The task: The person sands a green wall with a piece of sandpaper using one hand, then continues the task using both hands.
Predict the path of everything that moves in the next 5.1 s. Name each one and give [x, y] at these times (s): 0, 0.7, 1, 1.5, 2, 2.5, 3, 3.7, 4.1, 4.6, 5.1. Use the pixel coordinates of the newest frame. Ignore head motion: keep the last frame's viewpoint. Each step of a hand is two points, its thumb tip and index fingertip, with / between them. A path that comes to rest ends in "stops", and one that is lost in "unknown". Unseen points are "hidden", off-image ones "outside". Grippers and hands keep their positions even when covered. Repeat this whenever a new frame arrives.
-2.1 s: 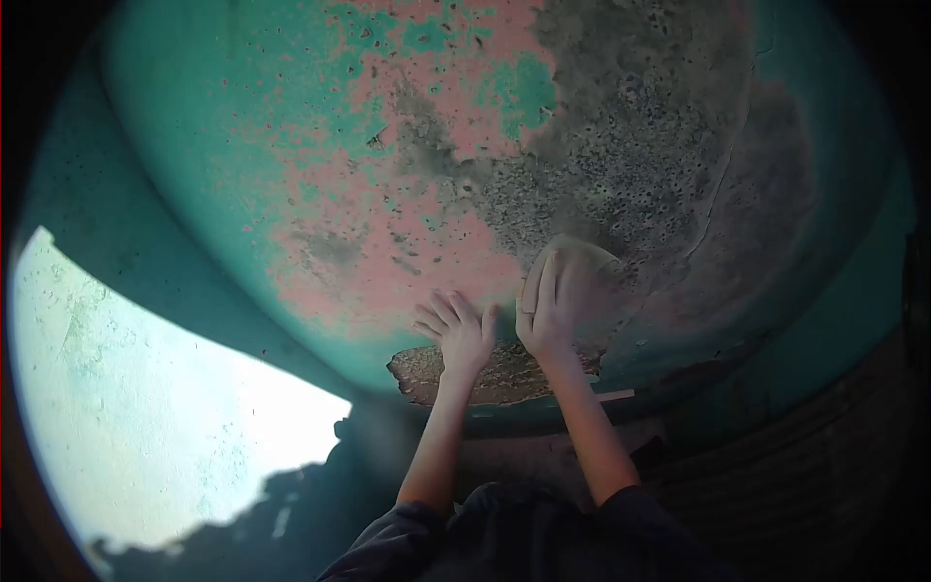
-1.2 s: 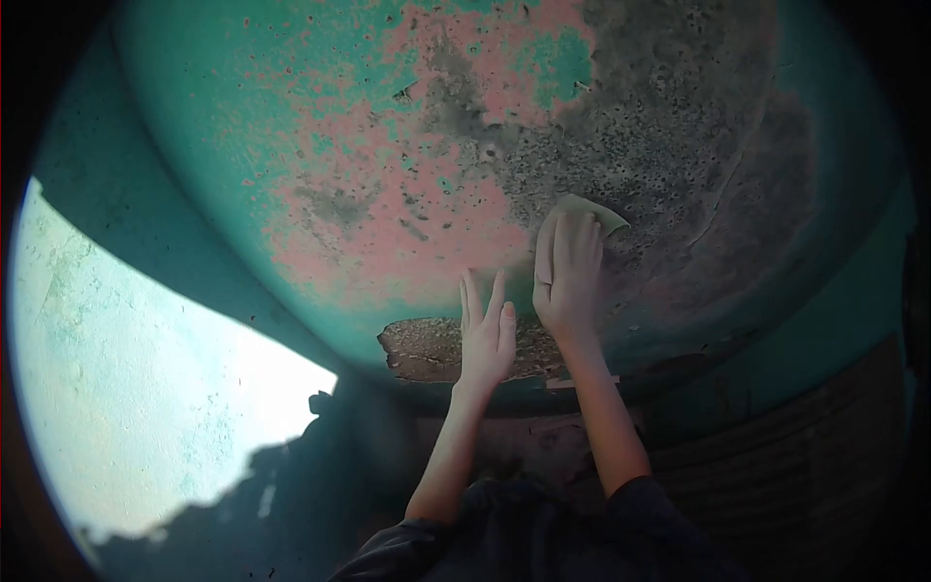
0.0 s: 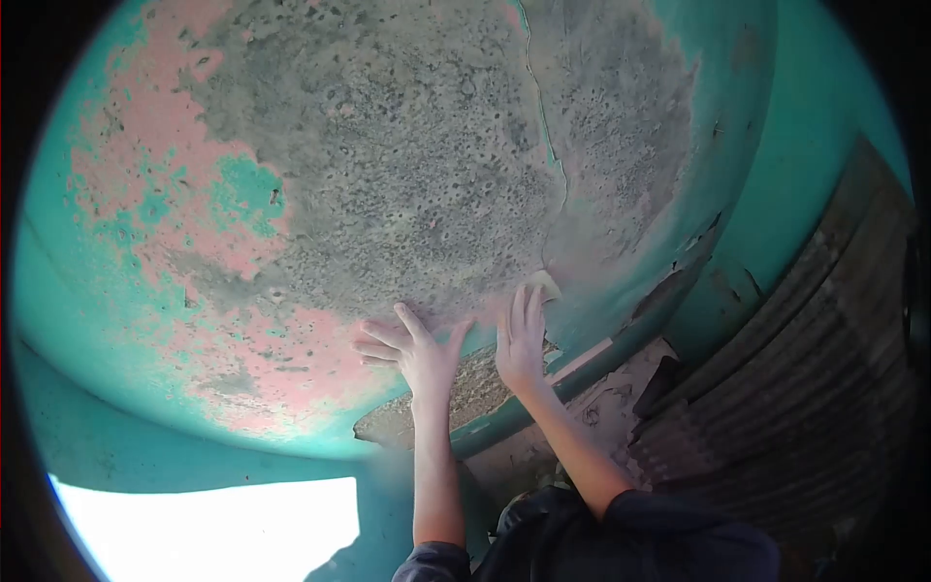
piece of sandpaper: [535, 292] [425, 300] [413, 321] [418, 318] [389, 351] [318, 401] [357, 385] [320, 387] [271, 390] [295, 386] [271, 394]
left hand: [471, 327]/[391, 303] [471, 364]/[407, 322] [478, 346]/[395, 317] [455, 301]/[394, 306] [415, 332]/[371, 347] [329, 381]/[312, 395] [376, 377]/[347, 378] [349, 369]/[311, 370] [301, 373]/[264, 374] [323, 368]/[287, 363] [300, 373]/[262, 373]
right hand: [503, 322]/[523, 289] [449, 342]/[415, 304] [454, 317]/[415, 308] [448, 267]/[403, 260] [431, 272]/[393, 269] [420, 294]/[386, 293] [355, 338]/[322, 338] [358, 331]/[332, 332] stops

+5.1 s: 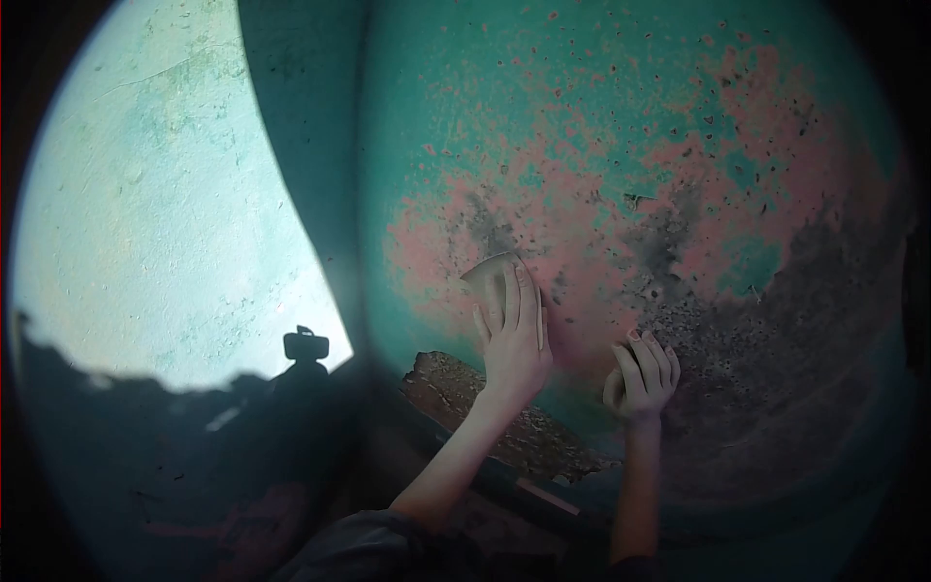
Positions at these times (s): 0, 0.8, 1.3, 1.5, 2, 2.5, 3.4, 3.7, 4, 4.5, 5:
piece of sandpaper: [499, 288] [499, 293] [507, 310] [500, 300] [480, 273] [508, 316] [483, 289] [500, 287] [491, 284] stops
left hand: [542, 315]/[521, 272] [539, 330]/[528, 285] [546, 337]/[533, 292] unknown

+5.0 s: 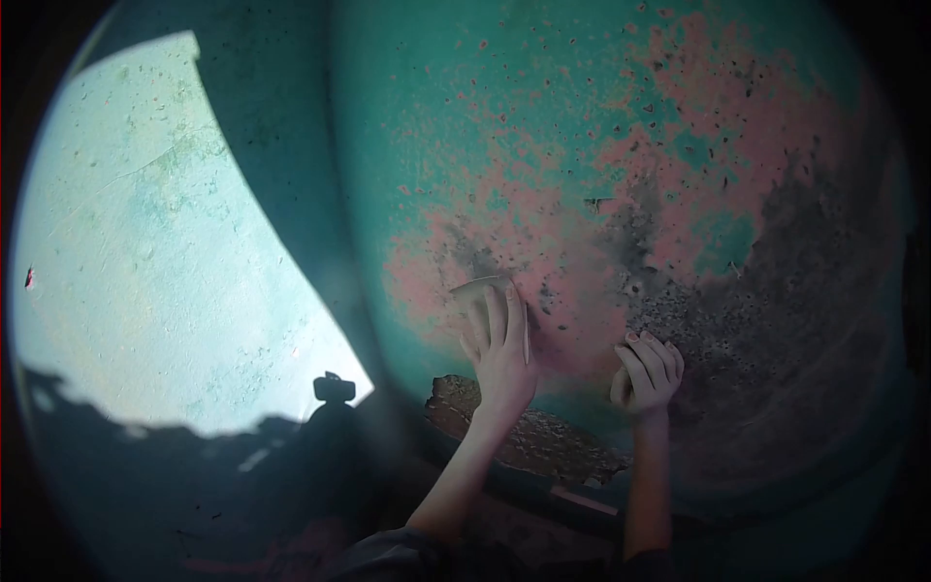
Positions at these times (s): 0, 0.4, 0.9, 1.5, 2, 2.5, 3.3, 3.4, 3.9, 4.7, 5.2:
piece of sandpaper: [484, 306] [578, 361] [661, 379] [668, 400] [649, 382] [676, 366] [656, 370] [668, 342] [682, 319] [678, 300] [687, 320]
left hand: [525, 332]/[507, 292] [594, 389]/[593, 349] [649, 420]/[668, 370] [634, 392]/[633, 369] [595, 394]/[593, 366] [612, 356]/[607, 300] [604, 380]/[599, 331] [597, 381]/[599, 334] stops
right hand: [633, 364]/[622, 348] [623, 371]/[618, 353] [662, 410]/[666, 389] [652, 455]/[686, 415] [626, 399]/[655, 364] [635, 390]/[668, 352] [616, 377]/[655, 342] [622, 357]/[660, 314] [631, 333]/[678, 287] [621, 330]/[668, 277] [631, 339]/[686, 293]

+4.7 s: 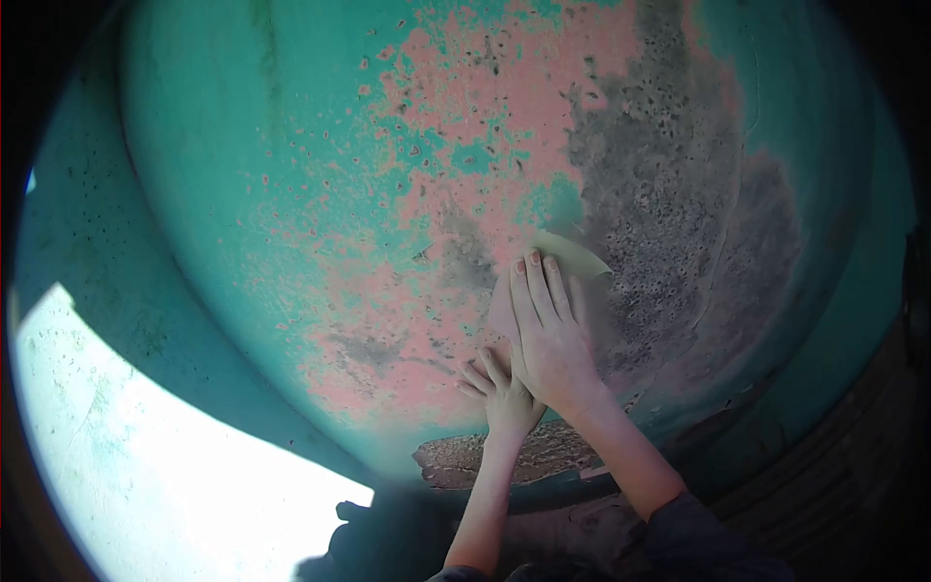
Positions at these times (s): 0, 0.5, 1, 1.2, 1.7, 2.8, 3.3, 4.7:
piece of sandpaper: [544, 282] [564, 292] [565, 283] [562, 298] [563, 299] [536, 299] [528, 276] [604, 349]
left hand: [541, 380]/[512, 344] [541, 381]/[510, 344] [546, 380]/[511, 342] [544, 380]/[513, 344] [545, 385]/[512, 347] [487, 345]/[461, 307] [488, 344]/[462, 308] [495, 355]/[460, 322]
right hand: [512, 337]/[522, 272] [527, 338]/[547, 273] [527, 326]/[545, 262] [526, 340]/[547, 276] [529, 338]/[545, 276] [517, 337]/[509, 286] [505, 324]/[498, 267] [568, 379]/[598, 332]

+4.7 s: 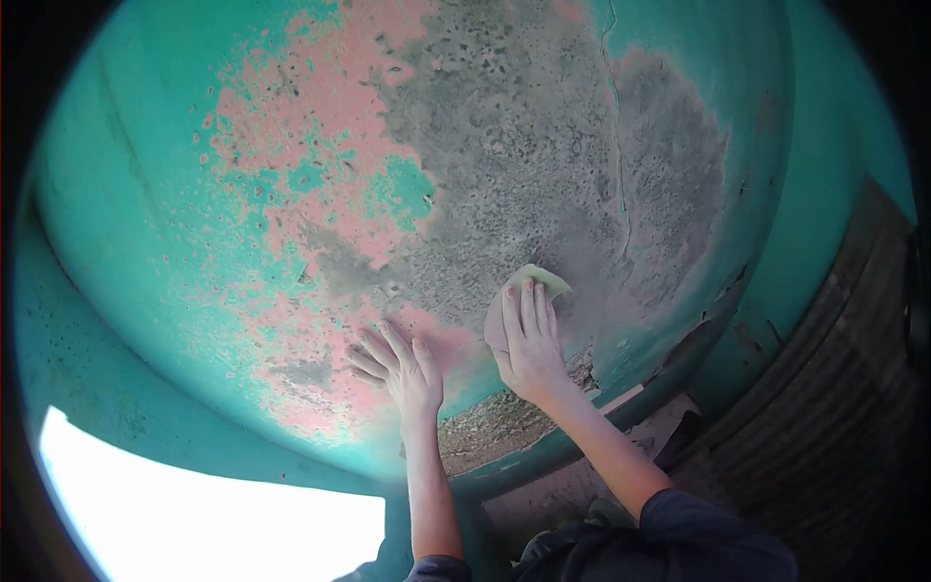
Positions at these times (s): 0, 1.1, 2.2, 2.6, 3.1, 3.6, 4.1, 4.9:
piece of sandpaper: [524, 304] [609, 215] [572, 262] [572, 256] [557, 273] [528, 284] [521, 301] [482, 317]
left hand: [418, 341]/[378, 321] [548, 348]/[517, 327] [553, 360]/[528, 341] [554, 374]/[527, 356] [508, 379]/[473, 360] [482, 384]/[440, 362] [464, 373]/[416, 352] [455, 373]/[414, 352]
right hand: [499, 343]/[510, 290] [584, 262]/[595, 203] [556, 306]/[556, 252] [557, 300]/[557, 247] [530, 311]/[543, 257] [506, 322]/[513, 272] [497, 340]/[499, 293] [466, 350]/[459, 303]

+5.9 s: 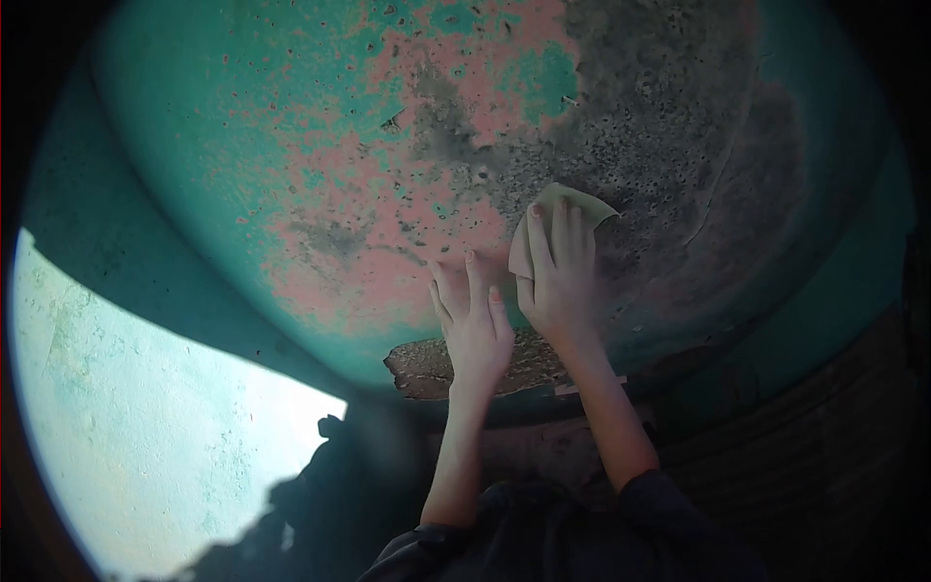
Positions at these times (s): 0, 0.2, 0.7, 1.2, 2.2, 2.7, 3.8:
piece of sandpaper: [559, 230] [555, 216] [563, 221] [545, 233] [535, 221] [511, 173] [531, 238]
right hand: [522, 266]/[534, 213] [518, 258]/[528, 201] [527, 258]/[541, 198] [505, 270]/[519, 206] [490, 259]/[502, 193] [469, 230]/[474, 158] [488, 278]/[498, 222]

